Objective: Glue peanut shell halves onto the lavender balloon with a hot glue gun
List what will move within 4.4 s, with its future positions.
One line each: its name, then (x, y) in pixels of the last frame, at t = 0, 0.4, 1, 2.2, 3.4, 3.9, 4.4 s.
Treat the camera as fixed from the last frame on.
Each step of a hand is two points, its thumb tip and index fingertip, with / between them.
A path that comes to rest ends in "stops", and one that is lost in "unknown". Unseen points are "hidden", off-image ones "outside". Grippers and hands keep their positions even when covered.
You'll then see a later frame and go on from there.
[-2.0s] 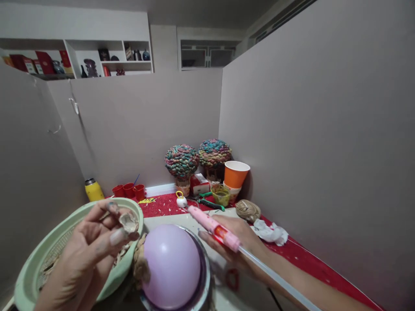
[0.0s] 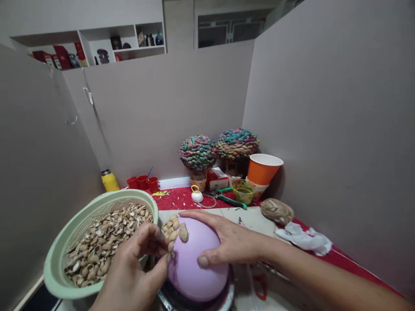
peanut shell half: (171, 246) (178, 244) (179, 238) (175, 248) (194, 257) (193, 258) (190, 259)
left hand: (171, 250)/(169, 253) (176, 248)/(178, 250) (176, 244)/(177, 251) (161, 233)/(167, 220) (185, 246)/(191, 228) stops
right hand: (201, 270)/(180, 214) (202, 267)/(180, 213) (202, 266)/(180, 213) (207, 270)/(183, 213) (200, 254)/(197, 254) (203, 258)/(197, 262) (201, 260)/(194, 263)

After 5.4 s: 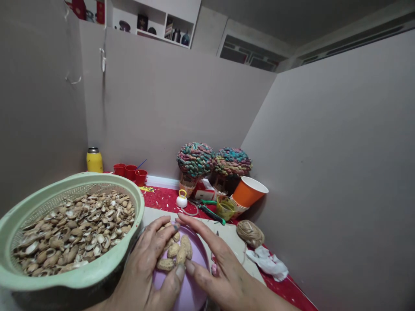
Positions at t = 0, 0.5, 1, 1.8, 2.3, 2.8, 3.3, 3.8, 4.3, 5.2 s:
pink hot glue gun: (219, 258) (219, 258) (219, 258) (219, 258) (219, 258) (225, 263) (233, 257) (266, 264) (239, 269) (236, 258)
lavender balloon: (184, 270) (184, 272) (183, 273) (181, 273) (176, 267) (171, 264) (173, 264) (176, 268) (174, 269) (163, 264)
left hand: (174, 264)/(178, 231) (173, 262)/(178, 233) (173, 262)/(179, 234) (175, 258)/(179, 233) (157, 246)/(161, 215) (168, 273)/(161, 224) (171, 279)/(157, 224) (170, 277)/(161, 231) (170, 282)/(167, 233) (171, 275)/(169, 231)
right hand: (189, 262)/(180, 218) (190, 260)/(181, 217) (194, 260)/(181, 230) (190, 258)/(180, 226) (204, 255)/(196, 220) (248, 291)/(229, 260) (245, 275)/(233, 240) (231, 256)/(218, 252) (216, 268)/(198, 246) (212, 261)/(196, 250)

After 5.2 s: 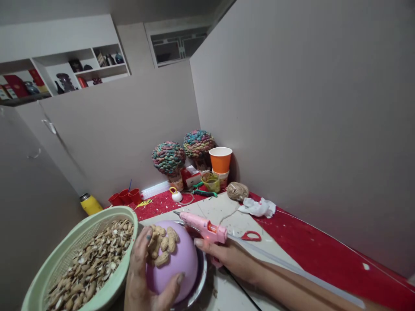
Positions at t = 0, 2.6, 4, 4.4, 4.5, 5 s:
pink hot glue gun: (204, 227) hidden hidden hidden (236, 276) (223, 263)
left hand: (169, 266)/(147, 235) (115, 235)/(112, 237) unknown

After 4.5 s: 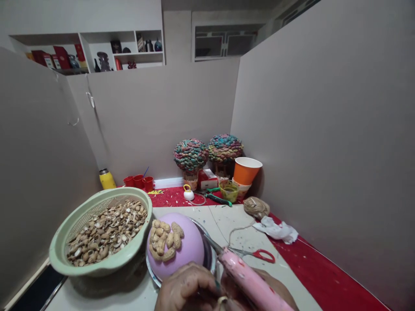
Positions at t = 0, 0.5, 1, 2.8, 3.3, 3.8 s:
pink hot glue gun: (252, 282) (243, 266) (234, 251) (230, 251) (248, 253) hidden
peanut shell half: hidden hidden (166, 242) (166, 249) (190, 271) (226, 304)

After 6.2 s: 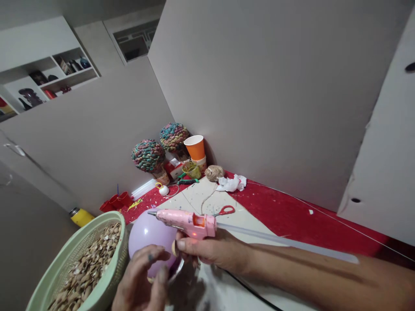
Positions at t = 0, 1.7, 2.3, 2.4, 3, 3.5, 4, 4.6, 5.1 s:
pink hot glue gun: (186, 222) hidden (196, 227) (197, 228) (199, 261) (196, 262) (196, 261) (195, 257) (195, 256)
peanut shell half: (174, 248) (176, 272) (151, 267) (149, 262) (140, 251) (140, 250) (143, 250) (144, 248) (141, 246)

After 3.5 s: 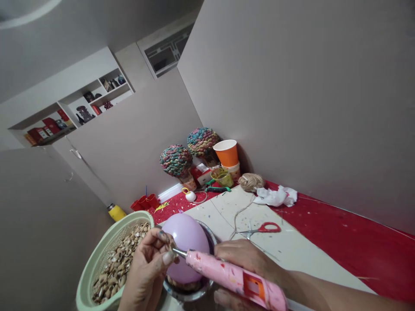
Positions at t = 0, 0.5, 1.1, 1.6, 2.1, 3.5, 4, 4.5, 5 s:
peanut shell half: (173, 251) (175, 252) (176, 250) (173, 248) (171, 246) (173, 244) (172, 243) (168, 244) (172, 246)
left hand: (172, 253)/(165, 241) (176, 253)/(166, 240) (175, 253)/(165, 238) (173, 250)/(163, 237) (170, 248)/(162, 236) (170, 247)/(159, 236) (168, 248)/(156, 238) (165, 249)/(152, 238) (174, 249)/(158, 239)
right hand: (215, 293)/(236, 289) (212, 291)/(235, 282) (213, 288)/(227, 285) (213, 288)/(227, 284) (213, 287)/(228, 285) (215, 291)/(227, 289) (213, 289)/(230, 284) (210, 282)/(220, 283) (209, 280)/(228, 286)

